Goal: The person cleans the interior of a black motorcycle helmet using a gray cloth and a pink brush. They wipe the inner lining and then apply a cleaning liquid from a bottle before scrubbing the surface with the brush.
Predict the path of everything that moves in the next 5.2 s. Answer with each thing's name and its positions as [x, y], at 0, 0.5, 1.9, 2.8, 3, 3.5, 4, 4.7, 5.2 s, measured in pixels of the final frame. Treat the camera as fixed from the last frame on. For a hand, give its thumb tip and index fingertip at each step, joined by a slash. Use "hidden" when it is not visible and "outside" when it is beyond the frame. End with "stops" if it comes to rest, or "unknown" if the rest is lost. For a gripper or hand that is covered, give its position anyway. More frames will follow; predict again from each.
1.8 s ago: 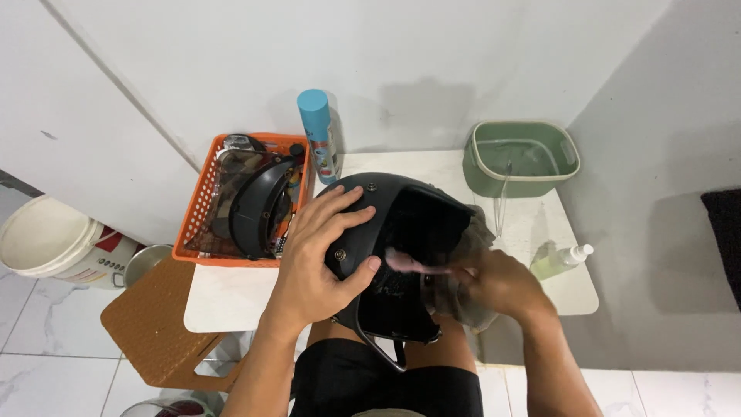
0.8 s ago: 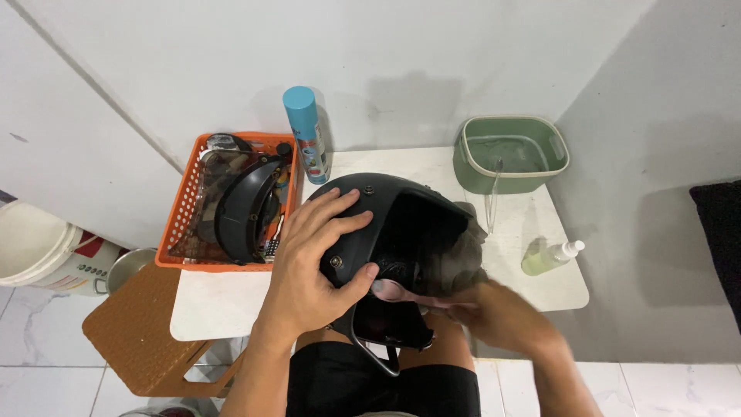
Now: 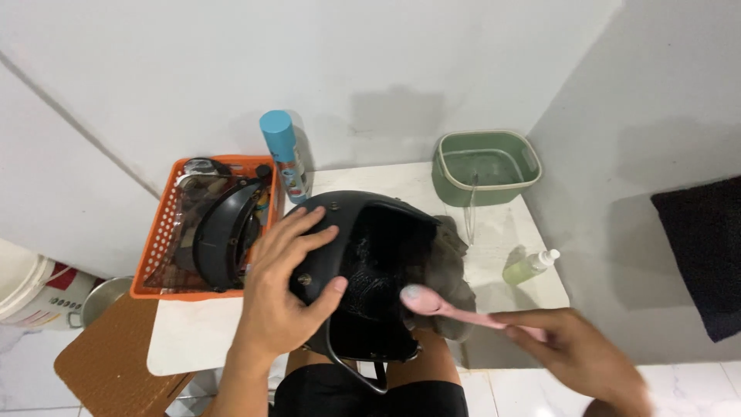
black motorcycle helmet: [359, 272] [369, 275] [369, 275] [365, 267] [360, 267] [365, 268] [370, 269] stops
pink brush: [465, 316] [522, 171] [525, 184] [383, 249] [382, 270] [393, 286] [394, 288] [427, 273] [416, 288]
left hand: [343, 278]/[337, 232] [354, 272]/[346, 228] [352, 269]/[344, 225] [351, 271]/[343, 226] [340, 267]/[331, 225] [350, 274]/[341, 229] [360, 272]/[352, 227] [355, 262]/[348, 220] [362, 262]/[353, 219]
right hand: [508, 332]/[489, 319] [550, 185]/[539, 180] [557, 198]/[548, 187] [406, 275]/[394, 268] [401, 284]/[388, 280] [413, 295]/[405, 304] [419, 305]/[404, 296] [450, 286]/[437, 280] [439, 294]/[426, 292]

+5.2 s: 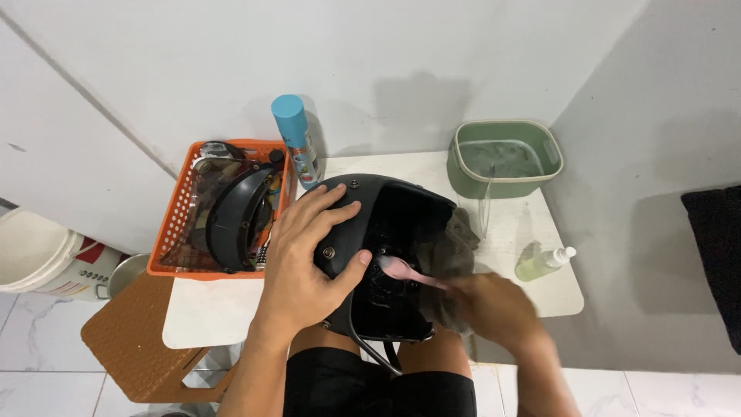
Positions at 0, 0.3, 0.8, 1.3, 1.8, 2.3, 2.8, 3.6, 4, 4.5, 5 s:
black motorcycle helmet: [379, 256] [375, 255] [374, 254] [359, 245] [364, 251] stops
pink brush: [424, 279] [427, 283] [434, 283] [440, 280] [423, 268] [423, 264] [434, 264] [426, 261] [422, 277] [425, 258] [428, 257]
left hand: [367, 251]/[360, 207] [360, 250]/[352, 208] [360, 250]/[354, 206] [342, 231]/[334, 193] [348, 242]/[340, 201] [352, 243]/[344, 201] [355, 246]/[347, 203] [352, 244]/[344, 202] [356, 247]/[349, 203] stops
right hand: [447, 286]/[434, 283] [452, 294]/[438, 291] [463, 298]/[446, 291] [470, 301]/[454, 287] [458, 297]/[435, 289] [452, 289]/[436, 285] [459, 285]/[442, 286] [447, 282]/[433, 265] [459, 289]/[421, 274] [451, 274]/[427, 265] [468, 289]/[426, 276]

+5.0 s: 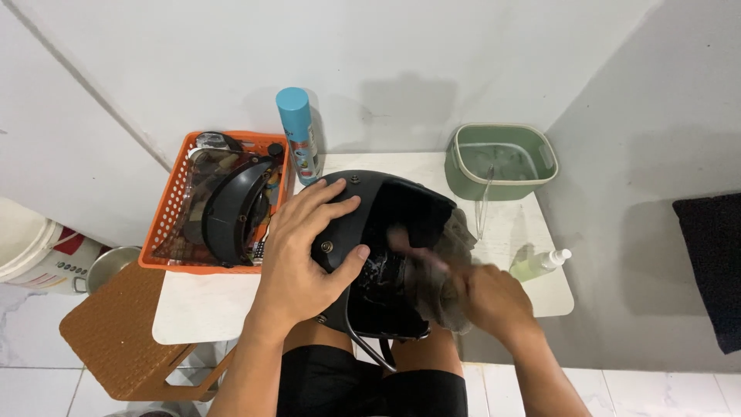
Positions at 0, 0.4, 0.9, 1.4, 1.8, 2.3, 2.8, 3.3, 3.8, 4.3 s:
pink brush: [430, 257] [423, 290] [428, 280] [536, 247] [553, 190] [554, 205] [554, 205] [554, 205] [531, 207] [527, 199]
right hand: [469, 290]/[427, 276] [457, 295]/[429, 296] [451, 291]/[423, 283] [568, 291]/[557, 267] [575, 216]/[565, 201] [571, 256]/[576, 232] [571, 272]/[584, 254] [563, 265]/[574, 247] [537, 256]/[544, 239] [566, 275]/[573, 267]

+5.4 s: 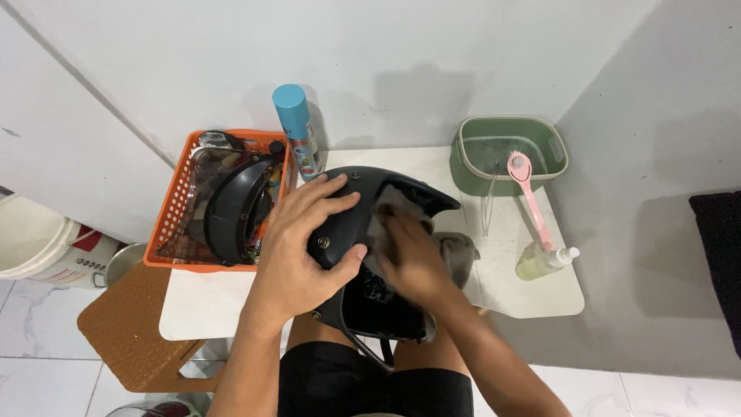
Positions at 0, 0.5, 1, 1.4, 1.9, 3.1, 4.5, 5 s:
gray cloth: [446, 253] [445, 263] [448, 259] [441, 262] [437, 263] [444, 253] [450, 286] [488, 263]
right hand: [378, 257]/[380, 215] [360, 285]/[369, 280] [355, 245]/[354, 213] [352, 292]/[351, 279] [343, 292]/[329, 280] [359, 263]/[374, 263] [459, 265]/[461, 237] [536, 278]/[531, 241]

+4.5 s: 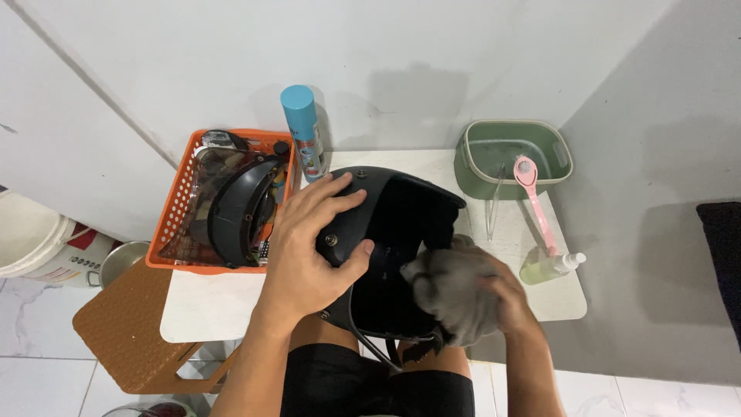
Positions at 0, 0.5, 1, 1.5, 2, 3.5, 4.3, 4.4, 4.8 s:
black motorcycle helmet: [384, 249] [380, 249] [373, 246] [373, 248] [383, 252] [391, 255] [376, 253] [377, 255] [368, 253]
gray cloth: [456, 290] [497, 267] [472, 275] [460, 276] [452, 278] [455, 256] [452, 253] [450, 254] [462, 247]
left hand: [369, 245]/[366, 195] [365, 244]/[361, 194] [348, 235]/[342, 194] [348, 237]/[341, 195] [368, 247]/[361, 203] [380, 253]/[378, 206] [352, 246]/[351, 202] [353, 247]/[350, 203] [341, 245]/[337, 200]
right hand: [466, 269]/[467, 240] [545, 284]/[540, 246] [490, 269]/[518, 238] [469, 315]/[489, 302] [461, 275]/[460, 269] [398, 273]/[391, 246] [462, 262]/[465, 233] [457, 259]/[465, 225] [426, 294]/[416, 280]

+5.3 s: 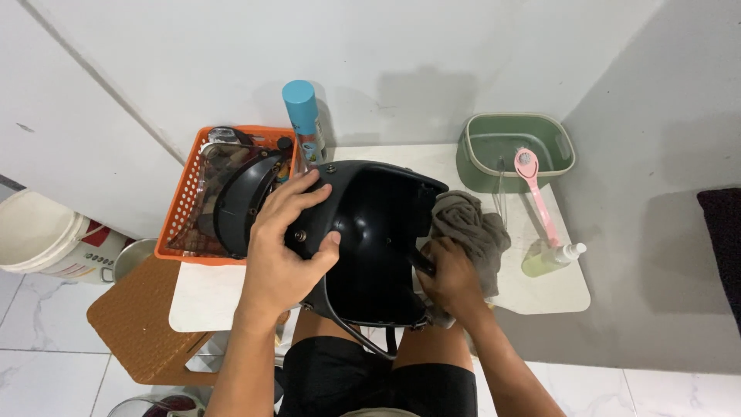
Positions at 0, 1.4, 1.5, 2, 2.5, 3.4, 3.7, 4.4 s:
black motorcycle helmet: [361, 242] [374, 244] [376, 245] [385, 244] [380, 247] [381, 243] [381, 245] [376, 248]
gray cloth: [469, 235] [469, 231] [467, 235] [464, 240] [469, 239] [470, 238] [473, 238] [454, 235]
left hand: [337, 234]/[330, 189] [353, 238]/[350, 195] [354, 238]/[350, 194] [370, 239]/[363, 192] [365, 250]/[362, 200] [366, 241]/[361, 190] [366, 244]/[365, 194] [358, 236]/[358, 187]
right hand: [418, 267]/[423, 255] [427, 249]/[423, 244] [412, 246]/[410, 241] [398, 279]/[393, 274] [405, 255]/[403, 255] [406, 264]/[414, 269] [405, 268]/[417, 271] [455, 241]/[440, 240]

